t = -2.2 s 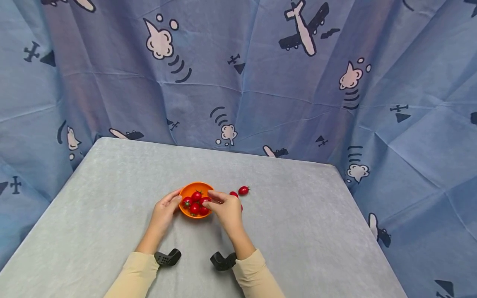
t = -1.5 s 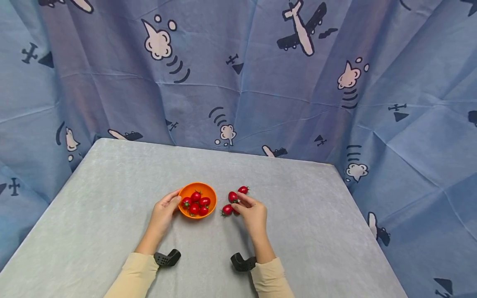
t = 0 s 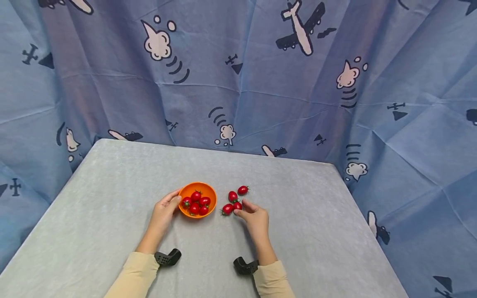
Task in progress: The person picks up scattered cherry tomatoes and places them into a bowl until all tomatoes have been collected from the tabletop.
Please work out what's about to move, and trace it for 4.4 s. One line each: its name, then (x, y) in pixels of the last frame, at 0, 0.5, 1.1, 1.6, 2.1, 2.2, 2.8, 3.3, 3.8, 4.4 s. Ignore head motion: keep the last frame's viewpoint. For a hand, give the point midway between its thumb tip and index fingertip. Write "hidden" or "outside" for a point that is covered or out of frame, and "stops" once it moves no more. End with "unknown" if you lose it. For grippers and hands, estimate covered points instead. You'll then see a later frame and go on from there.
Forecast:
red cherry tomato: (237, 207) (237, 207) (238, 206) (241, 205) (241, 204) (240, 203) (236, 202) (230, 200) (224, 201) (218, 197)
right hand: (246, 204) (245, 204) (245, 204) (248, 204) (249, 203) (248, 202) (244, 202) (238, 199) (232, 199) (225, 196)

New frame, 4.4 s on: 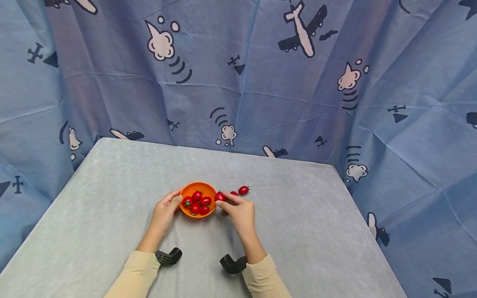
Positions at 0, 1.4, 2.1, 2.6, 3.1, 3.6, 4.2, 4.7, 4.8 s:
red cherry tomato: (220, 197) (207, 194) (201, 193) (196, 191) (193, 192) stops
right hand: (227, 196) (214, 194) (208, 191) (203, 189) (200, 190) (198, 190) (198, 190) (205, 188) (207, 188)

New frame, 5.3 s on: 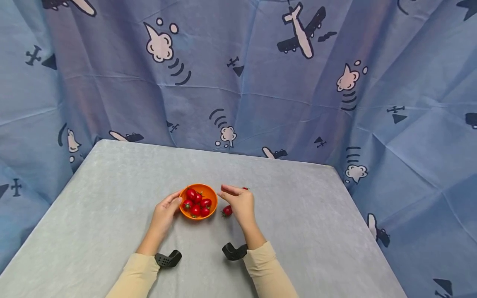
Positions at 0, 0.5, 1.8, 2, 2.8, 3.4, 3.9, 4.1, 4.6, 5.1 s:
red cherry tomato: (227, 211) (227, 211) (227, 211) (227, 211) (226, 213) (228, 213) (231, 211) (231, 209) (231, 205) (223, 200)
right hand: (228, 188) (237, 195) (233, 207) (232, 208) (231, 210) (232, 210) (237, 208) (236, 206) (236, 202) (229, 198)

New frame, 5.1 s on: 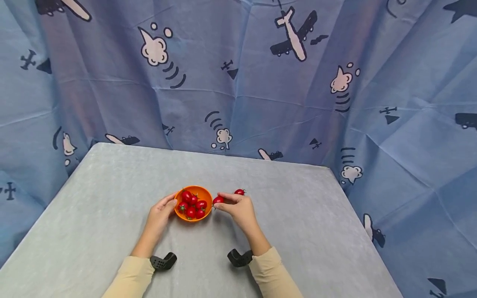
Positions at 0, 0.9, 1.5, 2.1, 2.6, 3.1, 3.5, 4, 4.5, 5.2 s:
red cherry tomato: (218, 201) (201, 201) (193, 202) (190, 203) (194, 204) stops
red cherry tomato: (227, 199) (227, 199) (227, 199) (227, 199) (227, 199) (227, 199) (227, 199) (226, 198) (226, 198) (214, 188)
right hand: (224, 199) (206, 199) (198, 200) (196, 200) (217, 185) (232, 188) (235, 193) (234, 194) (234, 197) (222, 187)

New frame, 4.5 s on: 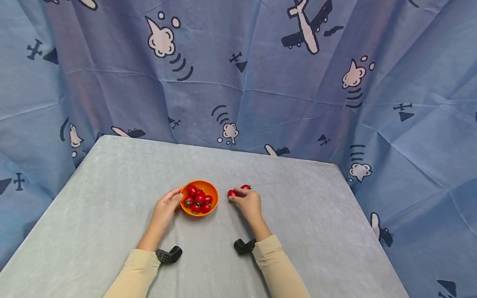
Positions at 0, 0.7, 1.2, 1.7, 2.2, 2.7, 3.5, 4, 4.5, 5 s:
red cherry tomato: (232, 194) (220, 184) (211, 183) (203, 186) (199, 187) (199, 188) (206, 188) stops
right hand: (239, 193) (228, 183) (217, 183) (210, 184) (207, 184) (207, 186) (214, 179) (238, 177) (252, 179) (256, 182)

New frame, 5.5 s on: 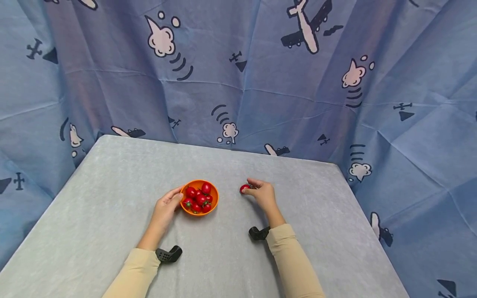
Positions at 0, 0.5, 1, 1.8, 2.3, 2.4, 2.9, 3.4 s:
red cherry tomato: (244, 189) (244, 188) (243, 187) (232, 186) (220, 184) (218, 184) (206, 187) (200, 189)
right hand: (252, 184) (251, 186) (251, 186) (239, 185) (227, 184) (224, 184) (211, 186) (207, 188)

